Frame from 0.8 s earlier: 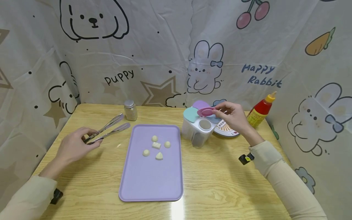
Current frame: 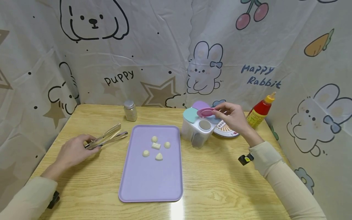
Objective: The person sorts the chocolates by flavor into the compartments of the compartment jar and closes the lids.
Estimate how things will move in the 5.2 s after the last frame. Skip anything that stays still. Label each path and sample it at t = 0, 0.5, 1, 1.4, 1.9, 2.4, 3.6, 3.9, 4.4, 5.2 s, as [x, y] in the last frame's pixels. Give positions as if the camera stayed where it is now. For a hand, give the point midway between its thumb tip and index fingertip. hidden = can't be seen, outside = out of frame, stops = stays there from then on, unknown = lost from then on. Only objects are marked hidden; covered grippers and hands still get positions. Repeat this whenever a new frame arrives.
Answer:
metal tongs: [103, 141] [104, 141] [103, 143] [98, 147] stops
left hand: [102, 143] [103, 146] [105, 142] [123, 127] [173, 121] [198, 118] [200, 128] [200, 128] [204, 129] [200, 130]
right hand: [212, 112] [212, 112] [212, 112] [212, 112] [212, 114] [212, 119] [209, 131] [208, 132] [212, 118] [213, 121]

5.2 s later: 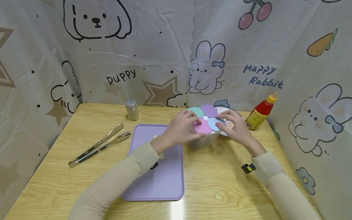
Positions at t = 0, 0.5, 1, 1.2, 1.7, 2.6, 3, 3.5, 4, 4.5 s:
metal tongs: [100, 147] [100, 147] [100, 147] [100, 147] [100, 147] [100, 147] [100, 147] [100, 147] [100, 147] [111, 136]
left hand: [202, 130] [192, 125] [190, 120] [194, 123] [194, 124] [194, 124] [194, 124] [193, 125] [162, 126] [119, 133]
right hand: [215, 121] [216, 131] [210, 132] [208, 133] [204, 133] [211, 124] [214, 117] stops

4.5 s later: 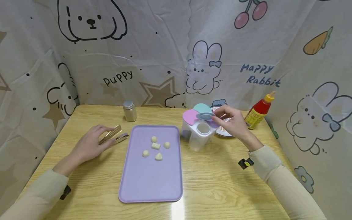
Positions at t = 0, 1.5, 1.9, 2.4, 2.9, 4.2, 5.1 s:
metal tongs: [108, 138] [104, 141] [108, 141] [121, 151] [124, 157] [123, 156] [150, 137]
round white chocolate: [145, 153] [145, 153] [145, 153] [145, 153] [145, 153] [145, 151] [172, 132]
left hand: [116, 134] [105, 143] [109, 143] [118, 154] [122, 160] [122, 159] [146, 140]

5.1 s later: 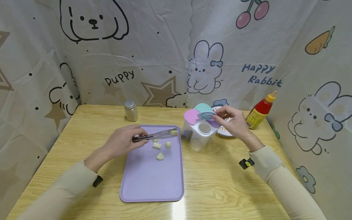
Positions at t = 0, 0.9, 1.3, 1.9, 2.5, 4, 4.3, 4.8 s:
metal tongs: [152, 136] [186, 125] [187, 125] [167, 131] [142, 152] [140, 153] [146, 146] [164, 136]
round white chocolate: [173, 132] [205, 124] [197, 141] stops
heart-shaped white chocolate: [160, 156] [160, 156] [160, 156] [160, 156] [160, 156] [159, 150] [164, 144] [184, 135]
left hand: [148, 139] [178, 128] [178, 128] [159, 135] [138, 154] [137, 154] [141, 148] [158, 139]

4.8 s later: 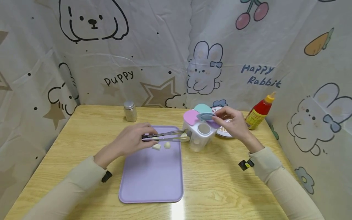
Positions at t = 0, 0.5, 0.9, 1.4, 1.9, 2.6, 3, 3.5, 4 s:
metal tongs: [164, 137] [182, 127] [187, 125] [186, 124] [173, 127] [144, 136] [138, 143] [139, 148] [140, 149]
heart-shaped white chocolate: [184, 136] [202, 127] [205, 125] [198, 146] stops
left hand: [157, 140] [174, 130] [179, 128] [178, 127] [165, 131] [139, 138] [135, 145] [135, 150] [136, 151]

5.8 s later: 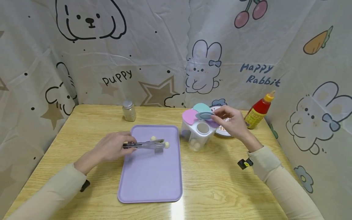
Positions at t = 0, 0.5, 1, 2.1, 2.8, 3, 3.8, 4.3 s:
metal tongs: [142, 145] [158, 133] [180, 125] [176, 126] [151, 136] [149, 141] stops
rectangular white chocolate: [159, 144] [177, 132] [198, 125] [194, 146] hidden hidden hidden hidden
left hand: [137, 147] [152, 137] [171, 128] [168, 129] [145, 138] [145, 142] [145, 146] [144, 145]

